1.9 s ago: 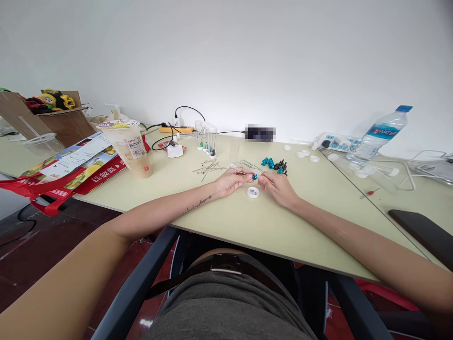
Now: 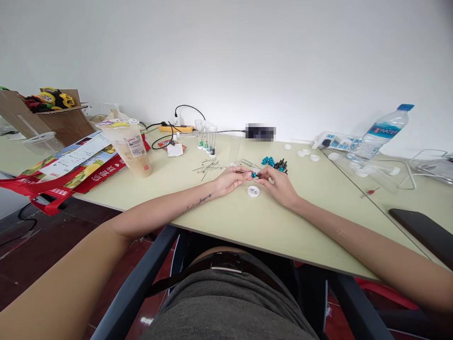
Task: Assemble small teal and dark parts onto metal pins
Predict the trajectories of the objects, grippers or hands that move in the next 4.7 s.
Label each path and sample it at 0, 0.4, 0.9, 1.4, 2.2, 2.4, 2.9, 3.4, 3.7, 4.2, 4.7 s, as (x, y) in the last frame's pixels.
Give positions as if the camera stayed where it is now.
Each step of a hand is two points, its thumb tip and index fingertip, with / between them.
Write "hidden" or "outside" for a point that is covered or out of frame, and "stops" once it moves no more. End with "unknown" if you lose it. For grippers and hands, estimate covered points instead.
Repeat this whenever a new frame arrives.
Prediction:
right hand: (258, 178)/(259, 179) (258, 178)/(259, 181) (258, 178)/(259, 180) (258, 178)/(261, 182) (258, 178)/(258, 175) (259, 178)/(258, 174) (260, 176)/(258, 178) (257, 180)/(258, 173) (258, 177)/(257, 176) (262, 174)/(258, 180) (269, 170)/(258, 172)

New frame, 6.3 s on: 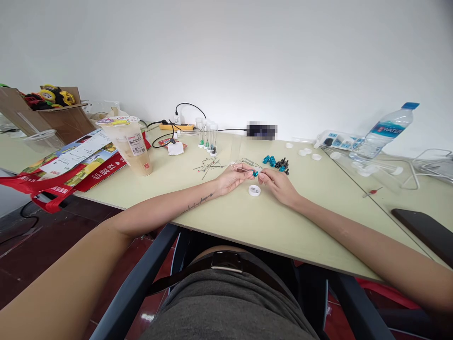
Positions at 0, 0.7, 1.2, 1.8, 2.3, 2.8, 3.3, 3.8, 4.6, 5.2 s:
right hand: (261, 175)/(260, 182) (261, 175)/(260, 181) (262, 175)/(260, 177) (261, 175)/(260, 172) (260, 176)/(260, 179) (261, 176)/(260, 177) (260, 177)/(260, 175) (260, 176)/(259, 176) (262, 175)/(261, 181) (260, 176)/(260, 175)

